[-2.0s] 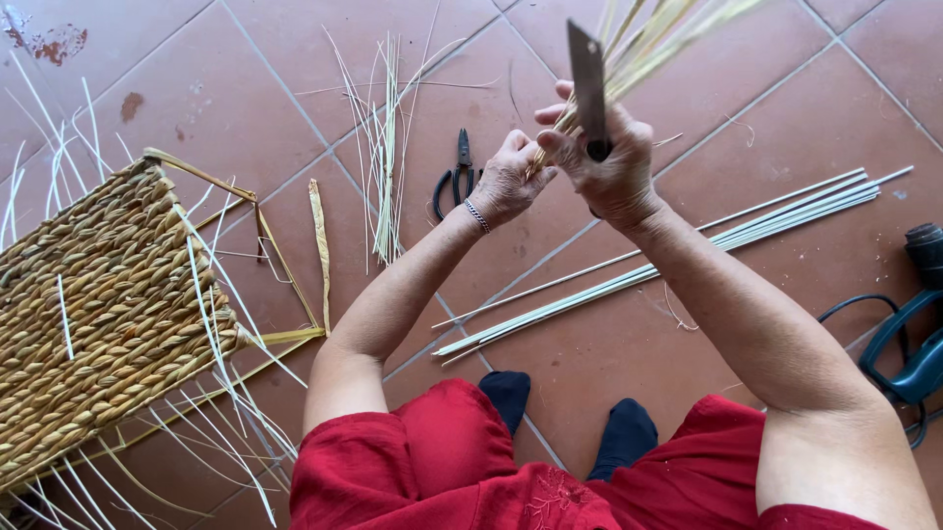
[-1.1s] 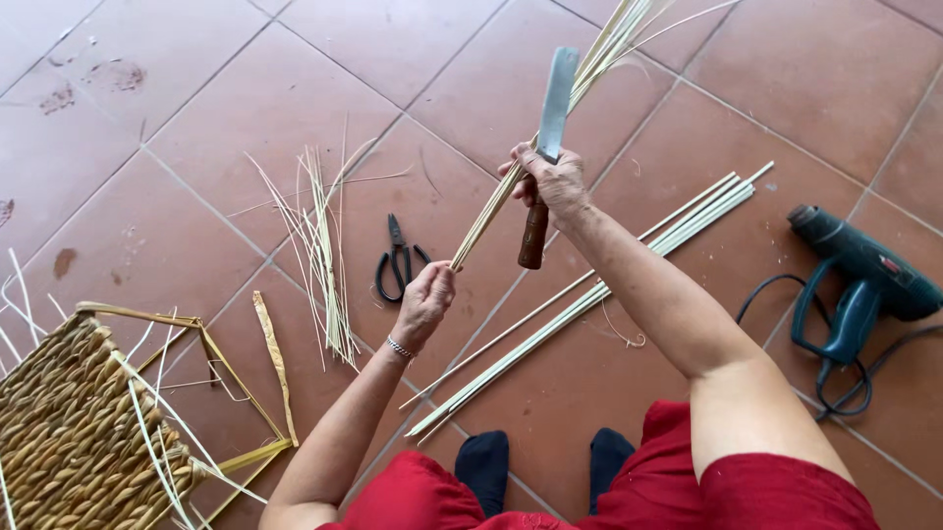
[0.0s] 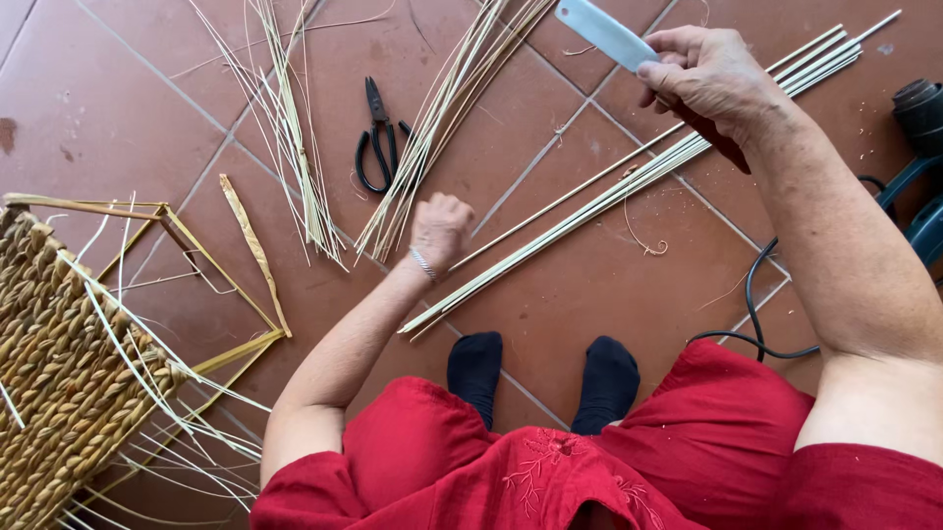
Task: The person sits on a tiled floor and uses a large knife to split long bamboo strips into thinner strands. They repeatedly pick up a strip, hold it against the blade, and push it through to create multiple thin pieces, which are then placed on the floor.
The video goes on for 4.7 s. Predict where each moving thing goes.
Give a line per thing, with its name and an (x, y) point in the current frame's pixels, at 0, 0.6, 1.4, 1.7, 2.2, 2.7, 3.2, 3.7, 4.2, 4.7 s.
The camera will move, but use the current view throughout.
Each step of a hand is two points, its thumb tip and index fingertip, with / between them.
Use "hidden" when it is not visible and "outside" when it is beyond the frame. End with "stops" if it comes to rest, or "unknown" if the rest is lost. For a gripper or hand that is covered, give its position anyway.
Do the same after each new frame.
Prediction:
large knife with wooden handle: (663, 77) (665, 162) (611, 157) (655, 150) (694, 200) (752, 234) (702, 254) (705, 268) (708, 275) (706, 286)
long bamboo strip: (626, 158) (555, 128) (468, 141) (440, 127) (416, 182) (455, 113) (443, 137) (466, 143) (467, 148) (473, 157)
left hand: (467, 226)/(463, 220) (448, 188)/(450, 188) (446, 148)/(449, 140) (495, 121)/(491, 118) (604, 152)/(605, 132) (644, 156)/(631, 148) (641, 192)/(643, 176) (647, 203)/(643, 190) (652, 216)/(646, 203) (651, 228)/(647, 218)
right hand: (647, 69)/(644, 48) (618, 109)/(613, 110) (613, 111)/(588, 106) (673, 98)/(649, 98) (729, 170)/(691, 113) (819, 214)/(742, 140) (748, 241)/(663, 186) (761, 259)/(661, 192) (761, 270)/(664, 207) (753, 289)/(664, 223)

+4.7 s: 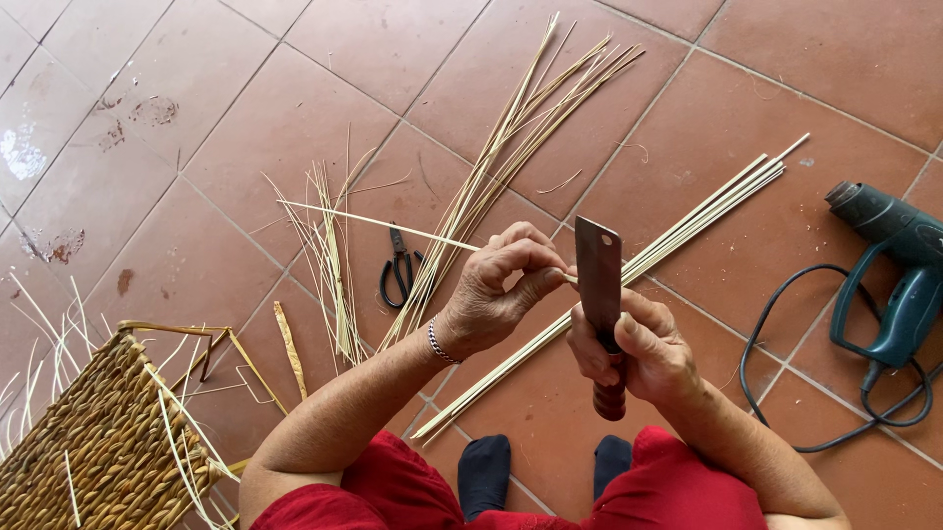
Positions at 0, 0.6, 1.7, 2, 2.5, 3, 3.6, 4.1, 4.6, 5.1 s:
large knife with wooden handle: (604, 319) (604, 328) (629, 339) (622, 336) (648, 340) (651, 329) (616, 351) (618, 329) (868, 301) (678, 289)
long bamboo strip: (435, 237) (441, 240) (463, 284) (464, 286) (518, 297) (557, 299) (580, 323) (580, 298) (557, 236) (636, 260)
left hand: (565, 281)/(564, 275) (576, 291)/(571, 281) (588, 318)/(580, 309) (582, 315)/(578, 302) (560, 311)/(557, 303) (553, 310)/(557, 293) (565, 335)/(554, 325) (570, 302)/(570, 297) (548, 249)/(550, 246) (622, 266)/(618, 251)
right hand: (633, 317)/(571, 276) (638, 327)/(587, 286) (671, 344)/(597, 327) (668, 335)/(600, 320) (690, 337)/(585, 290) (689, 319)/(612, 281) (649, 350)/(577, 315) (652, 321)/(588, 287) outside/(855, 218) (699, 250)/(641, 253)

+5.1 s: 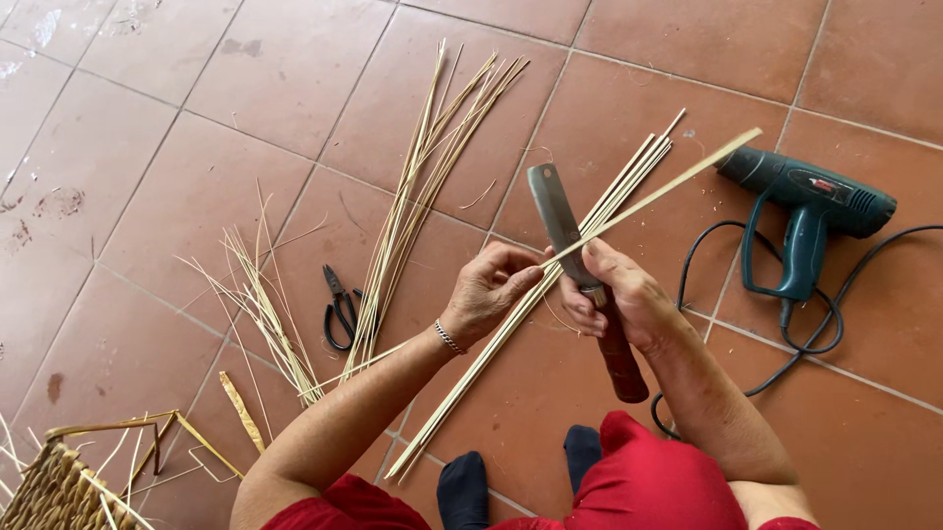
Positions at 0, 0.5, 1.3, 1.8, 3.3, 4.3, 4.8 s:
large knife with wooden handle: (586, 280) (584, 283) (594, 250) (584, 265) (572, 245) (575, 242) (524, 288)
long bamboo strip: (548, 262) (557, 240) (505, 263) (466, 270) (532, 194) (482, 239) (496, 243)
left hand: (540, 270)/(535, 257) (595, 197)/(586, 192) (373, 269)/(383, 273) (351, 280)/(364, 281) (548, 193)/(534, 199) (359, 256)/(363, 258) (445, 240)/(416, 209)
right hand: (593, 241)/(550, 254) (567, 244)/(570, 263) (596, 216)/(580, 227) (590, 236)/(565, 248) (566, 203)/(561, 220) (577, 209)/(559, 221) (504, 254)/(492, 258)

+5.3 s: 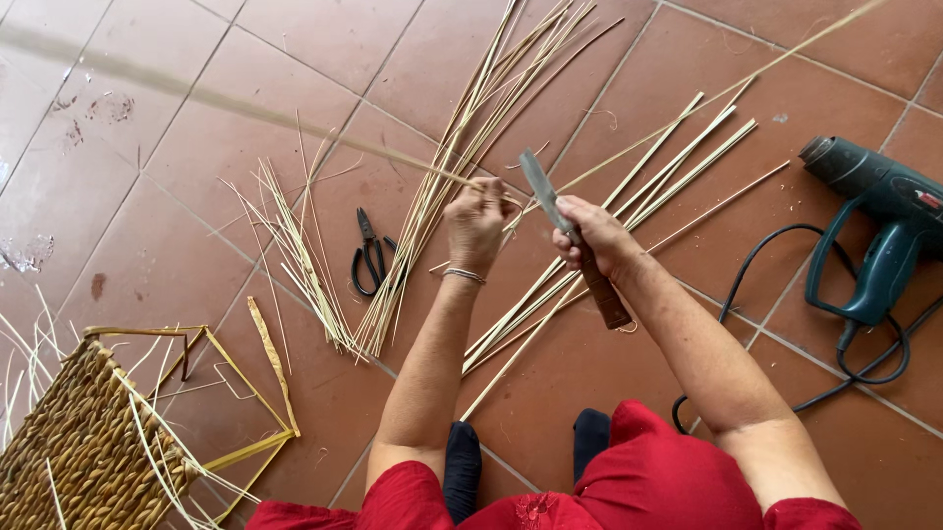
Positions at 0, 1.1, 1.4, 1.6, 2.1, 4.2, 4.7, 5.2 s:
large knife with wooden handle: (575, 240) (557, 112) (597, 150) (620, 144) (637, 144) (576, 256) (595, 253) (583, 246)
long bamboo strip: (516, 206) (487, 129) (542, 134) (564, 135) (555, 173) (323, 201) (363, 172) (391, 152)
left hand: (496, 182)/(503, 192) (502, 197)/(515, 195) (537, 144)/(497, 98) (549, 154)/(543, 139) (552, 179)/(554, 169) (160, 165)/(170, 171) unknown
right hand: (561, 200)/(545, 206) (562, 131)/(568, 95) (578, 156)/(584, 110) (600, 153)/(621, 103) (621, 154)/(638, 134) (572, 220)/(545, 230) (588, 222)/(567, 234) (578, 213)/(558, 224)

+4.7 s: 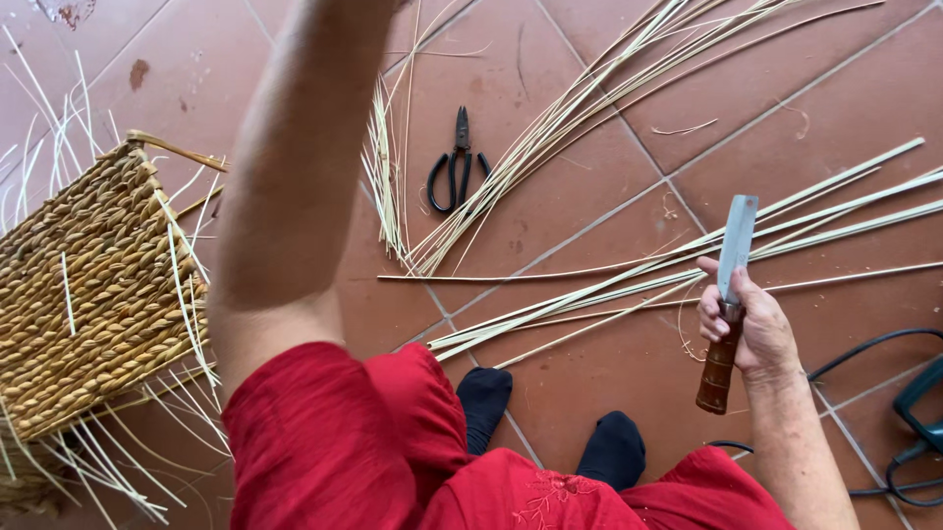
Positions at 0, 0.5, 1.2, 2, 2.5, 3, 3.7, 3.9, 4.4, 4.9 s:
large knife with wooden handle: (729, 302) (719, 288) (707, 301) (752, 283) (810, 301) (933, 377) outside outside (741, 308) (764, 318)
long bamboo strip: (513, 100) (534, 77) (527, 142) hidden hidden hidden hidden hidden hidden hidden
long bamboo strip: (641, 262) (641, 262) (641, 262) (637, 208) (700, 222) (653, 195) (519, 71) (447, 74) (614, 223) (653, 249)
right hand: (742, 267)/(702, 264) (735, 252)/(695, 248) (740, 267)/(697, 255) (791, 269)/(746, 224) (839, 293)/(836, 237) outside/(922, 331) outside outside (759, 286)/(747, 251) (778, 298)/(767, 272)

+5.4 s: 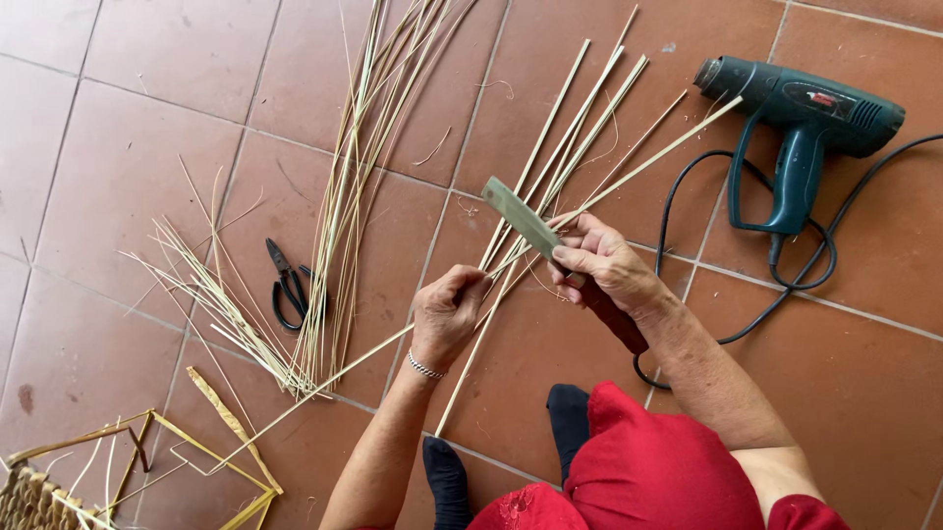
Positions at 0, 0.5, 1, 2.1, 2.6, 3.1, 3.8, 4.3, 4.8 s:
large knife with wooden handle: (563, 261) (622, 212) (616, 215) (598, 222) (635, 191) (536, 273) (658, 188) (560, 302) (528, 287)
long bamboo strip: (479, 283) (438, 298) (428, 271) (438, 300) (414, 281) (494, 264) (392, 305) (445, 234) (500, 223)
left hand: (485, 278)/(481, 275) (437, 304)/(435, 302) (434, 271)/(442, 271) (421, 314)/(422, 314) (410, 285)/(418, 292) (467, 274)/(473, 281) (392, 305)/(400, 311) (419, 217)/(425, 227) (479, 275)/(492, 263)
right hand: (558, 247)/(548, 228) (617, 190)/(612, 182) (615, 196)/(596, 169) (597, 199)/(586, 200) (639, 160)/(610, 146) (528, 255)/(511, 250) (664, 157)/(640, 137) (545, 299)/(515, 274) (522, 262)/(489, 244)

